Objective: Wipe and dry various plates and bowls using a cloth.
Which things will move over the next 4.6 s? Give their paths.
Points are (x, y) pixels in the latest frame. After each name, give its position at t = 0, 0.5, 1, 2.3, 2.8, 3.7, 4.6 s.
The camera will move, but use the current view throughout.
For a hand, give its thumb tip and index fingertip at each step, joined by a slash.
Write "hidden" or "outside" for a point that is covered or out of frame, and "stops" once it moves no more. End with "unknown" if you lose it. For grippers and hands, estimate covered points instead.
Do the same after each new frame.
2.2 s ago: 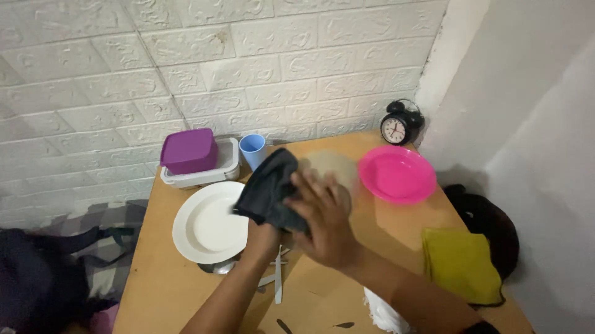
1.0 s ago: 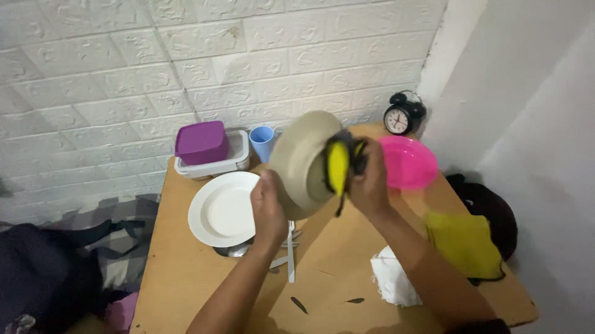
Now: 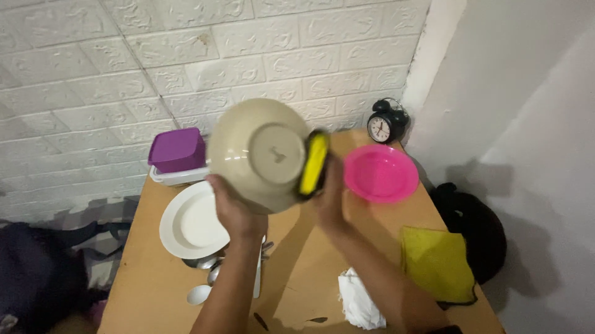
beige ceramic bowl: (261, 156) (292, 179) (282, 187) (280, 155) (257, 166) (261, 162) (259, 161)
dark grey and yellow cloth: (315, 164) (317, 162) (307, 171) (271, 196) (306, 166) (310, 170) (310, 174)
left hand: (214, 172)/(234, 158) (264, 179)/(281, 196) (255, 178)/(267, 199) (250, 175)/(262, 176) (213, 175)/(237, 190) (218, 174)/(239, 172) (220, 172)/(245, 183)
right hand: (317, 172)/(312, 163) (304, 182)/(317, 157) (302, 183)/(307, 166) (270, 220)/(267, 187) (307, 169)/(302, 153) (313, 172)/(306, 159) (315, 179)/(309, 170)

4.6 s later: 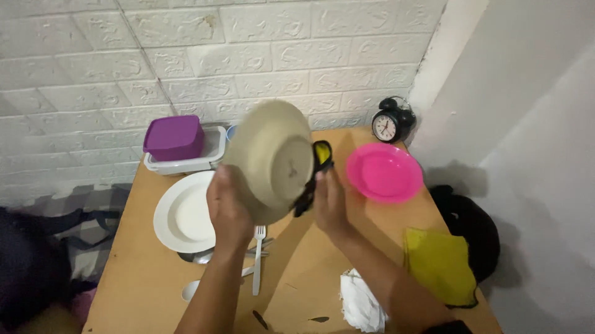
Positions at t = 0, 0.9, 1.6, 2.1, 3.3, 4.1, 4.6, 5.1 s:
beige ceramic bowl: (269, 161) (276, 161) (316, 190) (293, 159) (293, 202) (273, 157) (281, 171) (305, 155)
dark grey and yellow cloth: (315, 174) (316, 175) (338, 162) (278, 200) (317, 168) (276, 204) (330, 169) (297, 191)
left hand: (228, 171)/(253, 183) (235, 180)/(263, 188) (297, 189)/(301, 208) (260, 174)/(274, 195) (282, 188)/(284, 214) (244, 173)/(254, 167) (243, 176)/(261, 171) (275, 179)/(292, 182)
right hand: (320, 180)/(313, 170) (322, 180)/(313, 172) (343, 165)/(336, 166) (288, 216)/(293, 197) (321, 184)/(318, 163) (279, 221)/(278, 212) (334, 181)/(327, 174) (305, 201)/(303, 167)

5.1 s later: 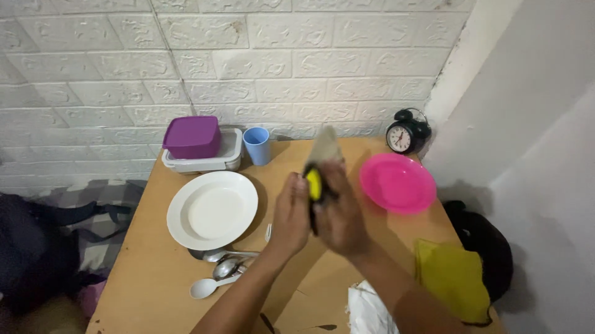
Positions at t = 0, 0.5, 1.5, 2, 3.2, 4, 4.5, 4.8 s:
beige ceramic bowl: (324, 156) (277, 157) (320, 187) (318, 195) (260, 153) (272, 161) (338, 156) (291, 165)
dark grey and yellow cloth: (314, 190) (322, 182) (366, 169) (367, 173) (303, 192) (308, 186) (322, 195) (315, 195)
left hand: (293, 178)/(308, 183) (240, 183)/(264, 175) (286, 182)/(282, 206) (295, 183)/(293, 205) (217, 176)/(234, 158) (223, 167)/(243, 157) (298, 181)/(300, 204) (257, 173)/(268, 192)
right hand: (322, 201)/(322, 168) (328, 192)/(321, 189) (379, 154)/(366, 152) (387, 145)/(374, 159) (282, 254)/(286, 198) (305, 216)/(313, 179) (325, 222)/(317, 183) (305, 224)/(310, 211)

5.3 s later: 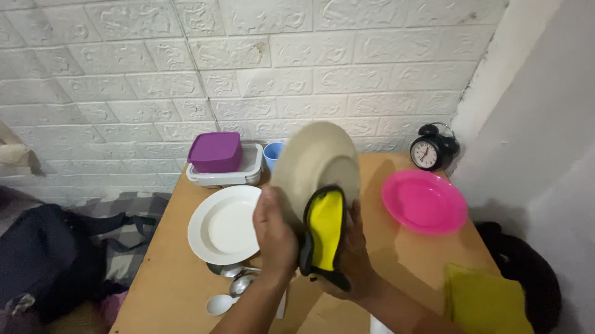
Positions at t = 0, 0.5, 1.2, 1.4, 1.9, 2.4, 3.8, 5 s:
beige ceramic bowl: (314, 174) (344, 214) (292, 178) (342, 172) (289, 180) hidden (314, 185) (306, 180)
dark grey and yellow cloth: (324, 234) (371, 199) (313, 236) (335, 229) (336, 218) (353, 214) (345, 222) (337, 235)
left hand: (272, 191)/(289, 203) (330, 210)/(325, 235) (257, 200)/(260, 185) (306, 202)/(319, 213) (244, 195)/(260, 191) (322, 209)/(322, 230) (270, 198)/(285, 209) (265, 194)/(283, 198)
right hand: (332, 243)/(331, 221) (362, 211)/(373, 189) (312, 259)/(316, 223) (330, 255)/(333, 240) (336, 228)/(332, 235) (348, 232)/(354, 208) (350, 203)/(341, 196) (338, 227)/(341, 214)

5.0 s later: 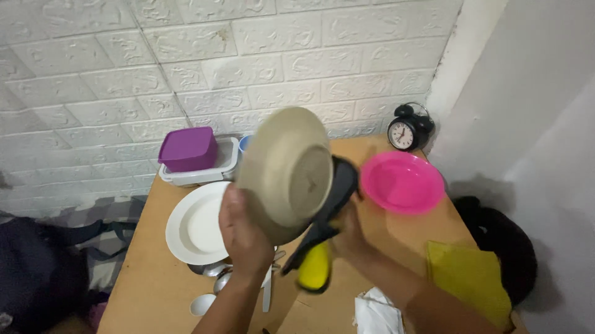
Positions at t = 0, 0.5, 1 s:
beige ceramic bowl: (284, 174) (318, 180) (279, 168)
dark grey and yellow cloth: (324, 225) (343, 198) (337, 221)
left hand: (240, 192)/(261, 195) (298, 199)/(299, 209) (204, 174)/(235, 178)
right hand: (325, 218)/(327, 205) (335, 190)/(299, 190) (345, 176)/(339, 173)

